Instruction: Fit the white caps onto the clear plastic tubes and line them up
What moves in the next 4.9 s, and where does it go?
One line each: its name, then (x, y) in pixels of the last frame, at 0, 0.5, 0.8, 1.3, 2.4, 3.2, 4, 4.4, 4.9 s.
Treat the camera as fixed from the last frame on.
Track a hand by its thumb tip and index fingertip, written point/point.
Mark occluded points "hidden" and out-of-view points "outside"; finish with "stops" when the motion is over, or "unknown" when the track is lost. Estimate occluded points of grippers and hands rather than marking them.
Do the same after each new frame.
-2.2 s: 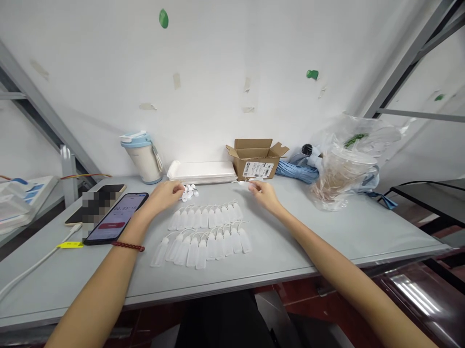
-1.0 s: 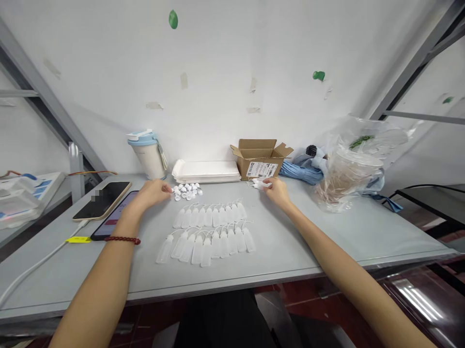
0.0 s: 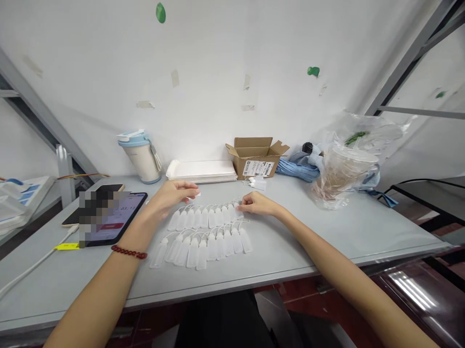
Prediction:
clear plastic tube: (239, 210) (239, 201) (235, 202) (235, 199) (232, 203) (232, 203) (230, 202) stops
small white cap: (198, 193) (212, 201) (217, 198) (219, 199) (223, 202) (226, 202) (222, 202) (222, 202) (222, 206)
left hand: (202, 192)/(199, 190) (215, 199)/(211, 197) (219, 197)/(216, 195) (221, 199)/(219, 196) (224, 200)/(219, 198) (226, 200)/(223, 215) (227, 203)/(222, 216) (226, 199)/(222, 214) (228, 207)/(219, 218)
right hand: (237, 209)/(248, 212) (239, 207)/(248, 208) (231, 205)/(238, 205) (229, 201)/(235, 204) (229, 201)/(230, 203) (231, 200)/(232, 202) (233, 200)/(232, 205) (231, 201)/(229, 203) (231, 203)/(235, 211)

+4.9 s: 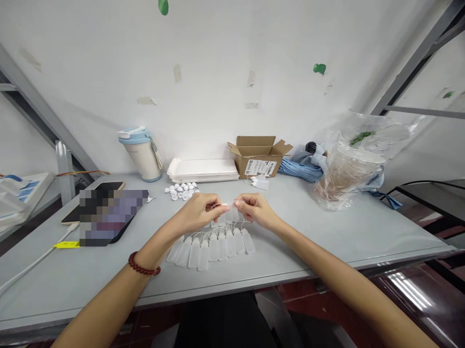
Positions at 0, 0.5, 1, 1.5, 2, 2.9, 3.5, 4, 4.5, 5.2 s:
clear plastic tube: (232, 206) (231, 204) (252, 183) (261, 186) stops
clear plastic tube: hidden hidden (234, 213) (234, 213) (234, 213) (235, 202) (226, 202) (228, 201) (231, 200) (233, 203)
small white cap: (225, 206) (223, 204) (244, 181) (255, 186) stops
small white cap: (150, 199) (150, 199) hidden hidden hidden (197, 193) (217, 194) (219, 196) (223, 198) (223, 201)
left hand: (230, 207)/(221, 218) (229, 205)/(222, 215) (159, 185)/(163, 185) (147, 196)/(152, 196) unknown
right hand: (234, 202)/(237, 211) (234, 200)/(247, 210) (250, 181)/(249, 189) (262, 189)/(260, 185) (260, 190)/(259, 185) (236, 206)/(244, 209) (228, 207)/(229, 208) (230, 202)/(228, 206) (234, 194)/(236, 199) (234, 193)/(236, 200)

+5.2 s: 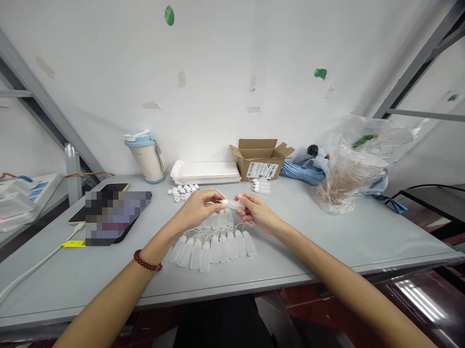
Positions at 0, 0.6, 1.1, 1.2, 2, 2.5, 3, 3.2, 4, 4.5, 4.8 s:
clear plastic tube: (235, 205) (229, 202) (230, 201) (229, 202) (232, 203) (228, 204) (230, 198) (229, 196) (249, 193) (263, 192) (265, 194)
small white cap: (225, 202) (221, 202) (222, 201) (222, 202) (226, 203) (221, 204) (220, 204) (219, 203) (242, 193) (256, 193) (257, 193)
left hand: (228, 205)/(228, 206) (225, 197)/(219, 212) (226, 200)/(225, 211) (226, 198)/(224, 213) (228, 202)/(224, 209) (228, 199)/(220, 216) (226, 207)/(221, 217) (226, 204)/(222, 215) (208, 189)/(204, 202) (183, 193)/(185, 193) (190, 193)/(192, 190)
right hand: (235, 194)/(237, 201) (233, 200)/(232, 200) (235, 198)/(234, 204) (235, 198)/(232, 202) (236, 197)/(241, 208) (235, 199)/(240, 211) (234, 201)/(246, 214) (232, 203)/(237, 205) (251, 193)/(248, 193) (264, 195)/(263, 190) (243, 203)/(237, 200)

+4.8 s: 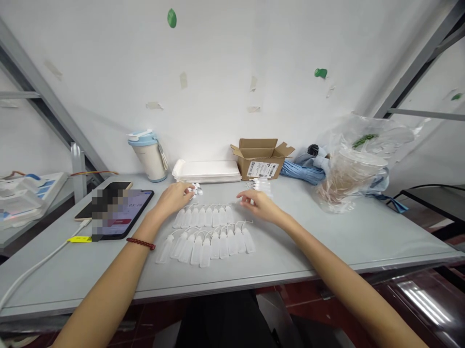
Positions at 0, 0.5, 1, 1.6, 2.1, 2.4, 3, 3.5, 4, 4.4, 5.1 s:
clear plastic tube: (230, 215) (230, 215) (234, 203) (232, 208) (232, 208) (234, 210) (235, 211) (230, 203) stops
small white cap: hidden (193, 198) (209, 193) (223, 200) (224, 203) (224, 204) (224, 205) (221, 200) (222, 197) (222, 201) (222, 202)
left hand: (192, 193)/(194, 190) (192, 199)/(194, 197) (213, 193)/(210, 198) (224, 202)/(225, 202) (225, 204)/(227, 208) (226, 204)/(228, 205) (228, 208)/(229, 210) (223, 198)/(217, 209) (224, 195)/(222, 206) (225, 202)/(222, 210) (226, 197)/(220, 213)
right hand: (244, 202)/(238, 199) (236, 213)/(227, 216) (235, 213)/(230, 212) (239, 215)/(230, 214) (232, 209)/(235, 204) (234, 205)/(236, 202) (235, 207)/(237, 204) (232, 205)/(235, 201) (235, 201)/(237, 202) (235, 201)/(236, 204) (232, 203)/(231, 201)

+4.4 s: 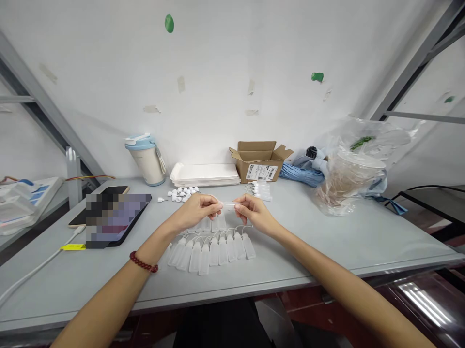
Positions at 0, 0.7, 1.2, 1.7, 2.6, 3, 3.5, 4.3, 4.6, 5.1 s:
clear plastic tube: (229, 206) (230, 206) (230, 205) (230, 204) (237, 195) (254, 184) (257, 185) (262, 188) stops
clear plastic tube: (222, 220) (222, 220) (222, 220) (222, 220) (222, 220) (222, 220) (222, 220) (231, 209) (232, 203) (227, 207)
small white cap: (221, 205) (221, 206) (222, 205) (222, 203) (230, 194) (247, 184) (249, 185) (254, 185) stops
small white cap: (160, 199) (160, 199) (160, 199) (160, 199) (160, 199) (164, 198) (182, 202) (214, 203) (215, 203) (217, 199)
left hand: (224, 206)/(221, 214) (224, 201)/(219, 217) (229, 209)/(221, 213) (225, 197)/(223, 213) (209, 195)/(205, 206) (161, 203)/(165, 199) (181, 206)/(183, 205) (219, 206)/(217, 204) (219, 204)/(217, 202) (221, 201)/(221, 197)
right hand: (234, 205)/(235, 207) (231, 207)/(230, 204) (234, 205)/(234, 208) (236, 199)/(236, 204) (244, 193)/(242, 195) (256, 186)/(255, 181) (247, 193)/(244, 191) (231, 217)/(226, 218) (233, 214)/(227, 214) (234, 222)/(227, 225)

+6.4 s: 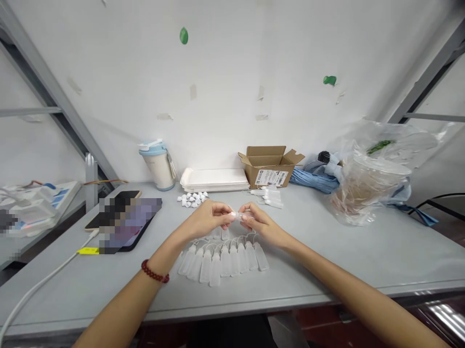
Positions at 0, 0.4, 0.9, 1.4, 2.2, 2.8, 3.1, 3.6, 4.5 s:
clear plastic tube: (240, 216) (241, 218) (243, 216) (244, 214) (242, 207) (241, 209) (240, 212) (261, 194) (258, 197)
clear plastic tube: (225, 229) (225, 229) (225, 229) (225, 229) (225, 229) (225, 229) (225, 229) (225, 229) (234, 206)
small white cap: (233, 215) (234, 217) (237, 215) (236, 214) (233, 208) (233, 209) (233, 212) (253, 194) (250, 196)
small white cap: hidden hidden hidden hidden hidden hidden hidden (192, 199) (217, 205)
left hand: (237, 217)/(237, 222) (236, 212)/(232, 230) (239, 215)/(239, 222) (239, 214)/(239, 223) (236, 204)/(232, 219) (236, 205)/(231, 223) (239, 212)/(231, 222) (193, 202)/(194, 200) (220, 207)/(219, 209)
right hand: (242, 214)/(240, 216) (245, 208)/(248, 213) (246, 206)/(250, 213) (246, 205)/(250, 212) (244, 210)/(244, 205) (244, 209)/(240, 208) (243, 209)/(241, 215) (260, 195)/(255, 189) (236, 217)/(232, 217)

